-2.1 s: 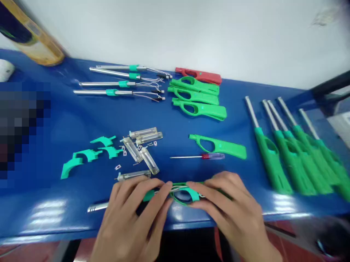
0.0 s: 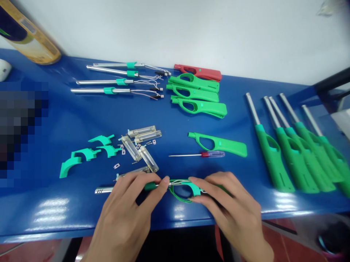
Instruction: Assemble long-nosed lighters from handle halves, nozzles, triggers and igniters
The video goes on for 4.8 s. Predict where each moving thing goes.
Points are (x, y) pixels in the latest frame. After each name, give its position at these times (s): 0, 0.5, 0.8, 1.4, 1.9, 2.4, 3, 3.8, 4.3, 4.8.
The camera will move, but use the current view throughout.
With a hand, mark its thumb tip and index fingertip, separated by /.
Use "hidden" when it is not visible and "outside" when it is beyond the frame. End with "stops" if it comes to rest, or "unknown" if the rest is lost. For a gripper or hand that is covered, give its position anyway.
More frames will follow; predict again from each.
green lighter handle half with teal trigger: (196, 189) (196, 190) (196, 190) (197, 189) (197, 189) (196, 189) (195, 188) (205, 188) (204, 191) (192, 194)
metal nozzle with teal collar and wires: (149, 187) (146, 187) (145, 187) (134, 187) (134, 186) (134, 186) (134, 186) (140, 186) (141, 186) (139, 188)
left hand: (141, 193)/(167, 182) (169, 192)/(175, 174) (138, 202)/(163, 180) (160, 189)/(178, 181) (163, 187)/(177, 179) (165, 191)/(176, 179) (167, 188)/(185, 182) (172, 197)/(187, 187) (181, 205)/(189, 190) (79, 173)/(95, 162)
right hand: (197, 191)/(192, 180) (196, 191)/(190, 180) (196, 192)/(190, 179) (195, 193)/(191, 181) (195, 194)/(191, 183) (196, 194)/(191, 185) (201, 192)/(191, 179) (216, 193)/(206, 194) (215, 199)/(208, 193) unknown

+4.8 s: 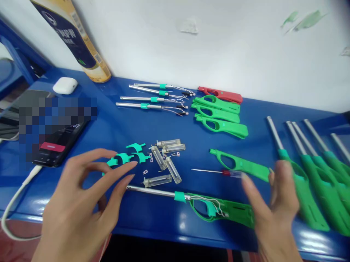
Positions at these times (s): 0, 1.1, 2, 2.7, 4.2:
clear plastic gas tank: (173, 170) (201, 172) (205, 183) (191, 195) (289, 215)
small metal valve lever: (145, 172) (147, 169) (153, 165) (178, 189) (282, 213)
left hand: (124, 173)/(135, 165) (142, 168)/(144, 169) (149, 169)/(157, 163) (169, 184)/(182, 189) unknown

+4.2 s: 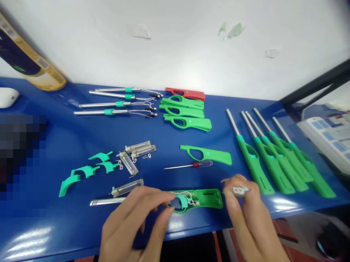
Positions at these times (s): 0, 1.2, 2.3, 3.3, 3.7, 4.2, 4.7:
metal nozzle with teal collar and wires: (121, 200) (124, 199) (136, 196) stops
clear plastic gas tank: (242, 191) (216, 218) (212, 189) (209, 189) (209, 191) (209, 191) (207, 194)
small metal valve lever: (237, 191) (212, 227) (202, 189) (197, 190) (196, 191) stops
right hand: (226, 196)/(219, 193) (205, 194)/(208, 213) (214, 191)/(205, 189) (207, 189)/(199, 183) (207, 191)/(199, 185) (206, 191)/(197, 185) (204, 193)/(195, 187)

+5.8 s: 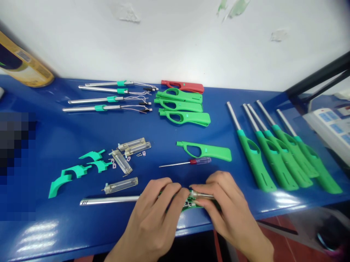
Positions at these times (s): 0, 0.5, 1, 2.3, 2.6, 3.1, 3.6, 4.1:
green lighter handle cover half: (206, 151) (206, 151) (206, 151) (206, 151) (206, 151) (207, 154) (190, 200) (188, 200)
left hand: (178, 201)/(187, 193) (176, 200)/(187, 194) (177, 212)/(182, 202) (177, 207)/(189, 200) (180, 208)/(190, 200) (183, 211)/(187, 200) (127, 203)/(144, 193) (135, 205)/(155, 192)
right hand: (197, 195)/(192, 189) (200, 194)/(194, 190) (202, 191)/(202, 189) (205, 195)/(195, 188) (220, 184)/(208, 175) (220, 163)/(210, 151) (231, 214)/(205, 199) (220, 209)/(193, 196)

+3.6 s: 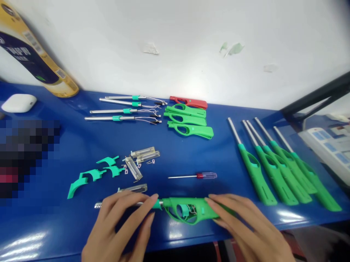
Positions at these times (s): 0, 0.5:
left hand: (139, 207)/(156, 197) (143, 211)/(163, 199)
right hand: (235, 224)/(211, 207) (224, 220)/(199, 205)

